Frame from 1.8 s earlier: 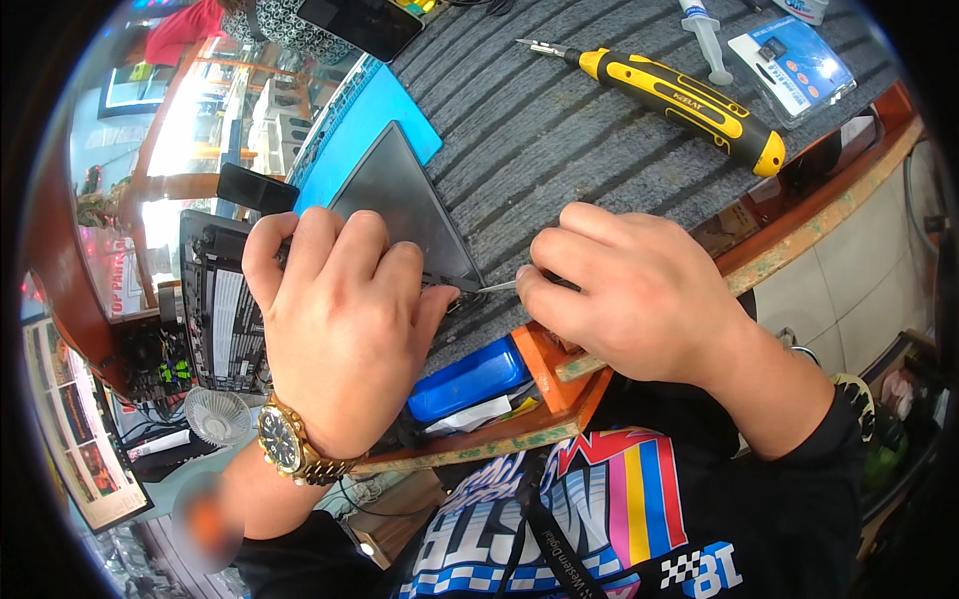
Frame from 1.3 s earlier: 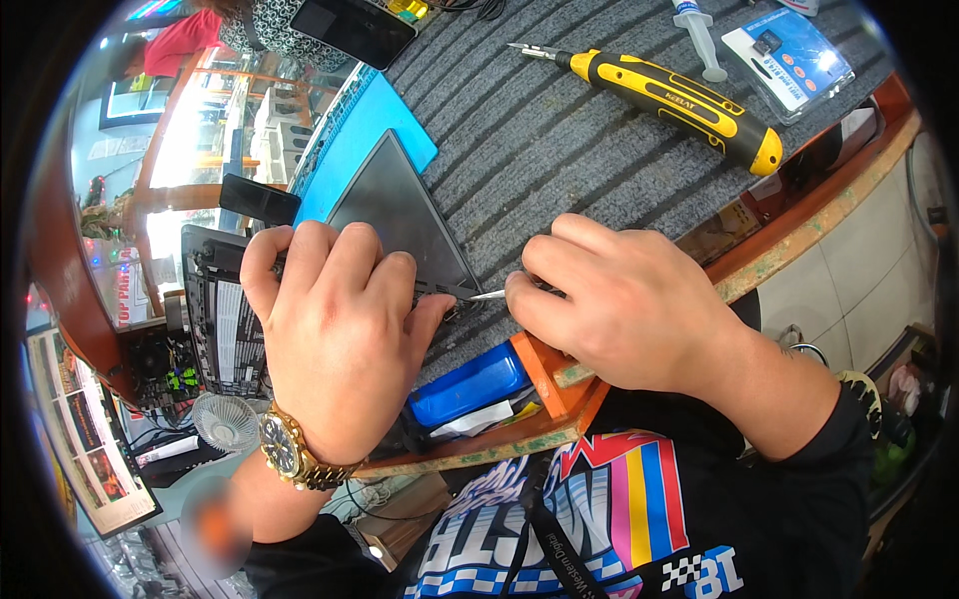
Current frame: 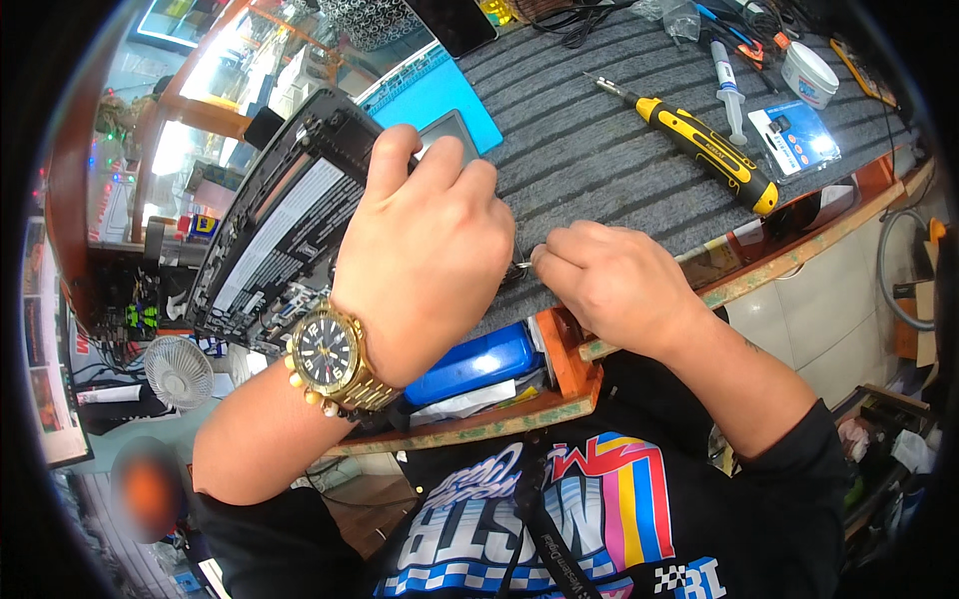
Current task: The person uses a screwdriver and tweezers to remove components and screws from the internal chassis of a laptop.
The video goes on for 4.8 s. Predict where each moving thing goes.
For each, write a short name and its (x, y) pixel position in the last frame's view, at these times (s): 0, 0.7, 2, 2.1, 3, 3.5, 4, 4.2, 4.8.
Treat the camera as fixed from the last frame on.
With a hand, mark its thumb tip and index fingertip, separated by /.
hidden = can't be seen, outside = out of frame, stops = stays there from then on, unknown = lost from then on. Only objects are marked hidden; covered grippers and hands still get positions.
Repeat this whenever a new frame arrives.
black laptop with exposed internals: (307, 232) (307, 270) (327, 253) (326, 255) (270, 273) (255, 330) (205, 352) (210, 353) (208, 310)
metal tweezers: (526, 265) hidden hidden (642, 146) stops
left hand: (488, 255)/(474, 235) (491, 231)/(481, 234) (505, 228)/(496, 234) (506, 229)/(496, 234) (426, 252)/(414, 252) (167, 234)/(151, 229) (53, 287)/(57, 271) unknown
right hand: (563, 288)/(561, 280) (567, 269)/(565, 262) (533, 156)/(541, 137) (497, 185)/(512, 175) (457, 210)/(465, 226) (250, 135)/(286, 151) (90, 168)/(123, 173) unknown

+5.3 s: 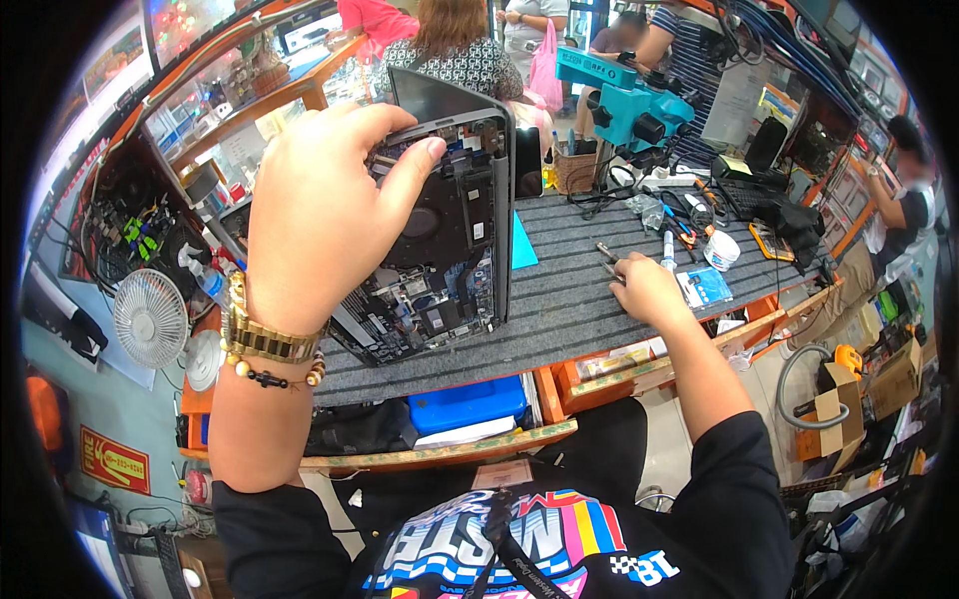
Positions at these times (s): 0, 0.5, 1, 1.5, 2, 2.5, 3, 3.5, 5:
black laptop with exposed internals: (427, 240) (412, 246) (415, 256) (417, 259) (437, 245) (439, 240) (441, 244) (438, 245) (411, 256)
metal tweezers: (614, 274) (613, 244) (632, 78) (561, 54) (552, 34) (566, 51) (568, 61) (552, 57) (529, 31)
left hand: (423, 145)/(399, 127) (425, 138)/(413, 120) (446, 129)/(435, 125) (439, 133)/(429, 130) (443, 133)/(433, 133) (439, 134)/(429, 141) (443, 131)/(423, 154) (440, 133)/(429, 147) (464, 125)/(454, 116)
right hand: (613, 289)/(619, 281) (611, 246)/(609, 245) (647, 128)/(587, 46) (559, 57)/(542, 68) (537, 46)/(535, 51) (544, 62)/(542, 68) (557, 63)/(549, 70) (536, 66)/(534, 71) (510, 51)/(507, 46)

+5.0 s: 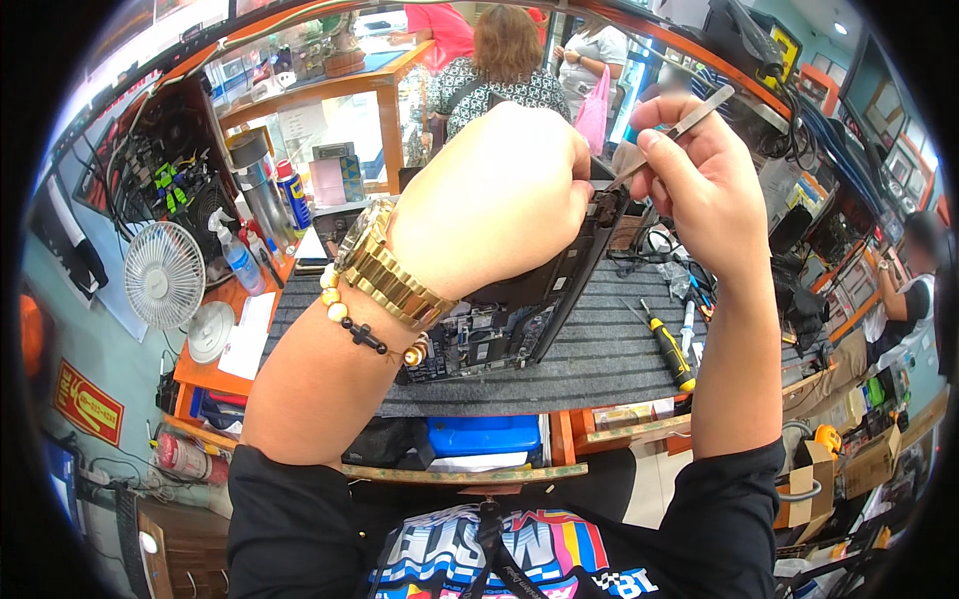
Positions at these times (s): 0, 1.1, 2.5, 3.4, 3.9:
black laptop with exposed internals: (502, 297) (520, 326) (535, 317) (509, 283) (514, 293)
metal tweezers: (674, 130) (684, 145) (674, 146) (651, 116) hidden
left hand: (585, 189)/(570, 174) (572, 226)/(605, 201) (584, 225)/(586, 202) (633, 158)/(618, 147) (650, 167)/(607, 169)
right hand: (643, 135)/(635, 125) (653, 140)/(649, 141) (639, 153)/(635, 150) (640, 126)/(629, 96) (658, 127)/(649, 95)

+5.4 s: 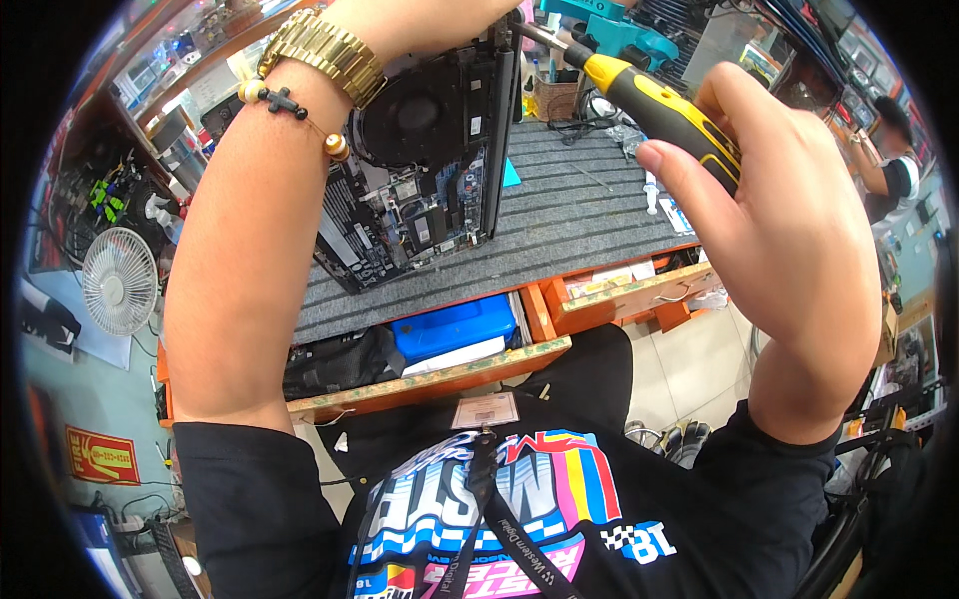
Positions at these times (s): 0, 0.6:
yellow and black screwdriver: (659, 112) (636, 93)
right hand: (668, 156)/(712, 109) (652, 136)/(694, 99)

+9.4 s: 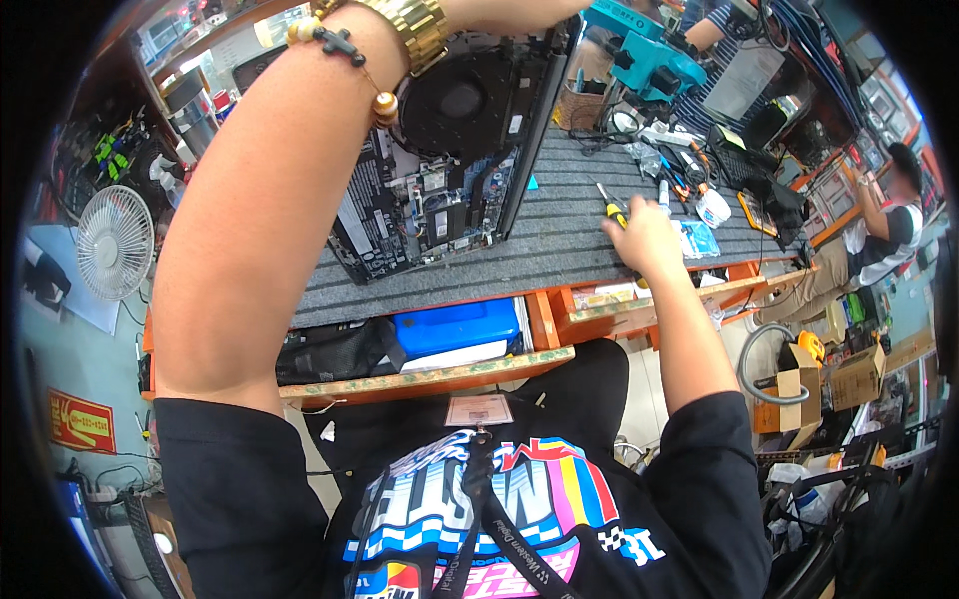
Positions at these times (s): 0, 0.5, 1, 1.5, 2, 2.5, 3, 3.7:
right hand: (609, 221)/(635, 206) (558, 33)/(570, 23) (543, 24)/(559, 27) (545, 16)/(556, 24) (558, 23)/(562, 15) (561, 16)/(566, 9) (559, 7)/(556, 7) (554, 15)/outside

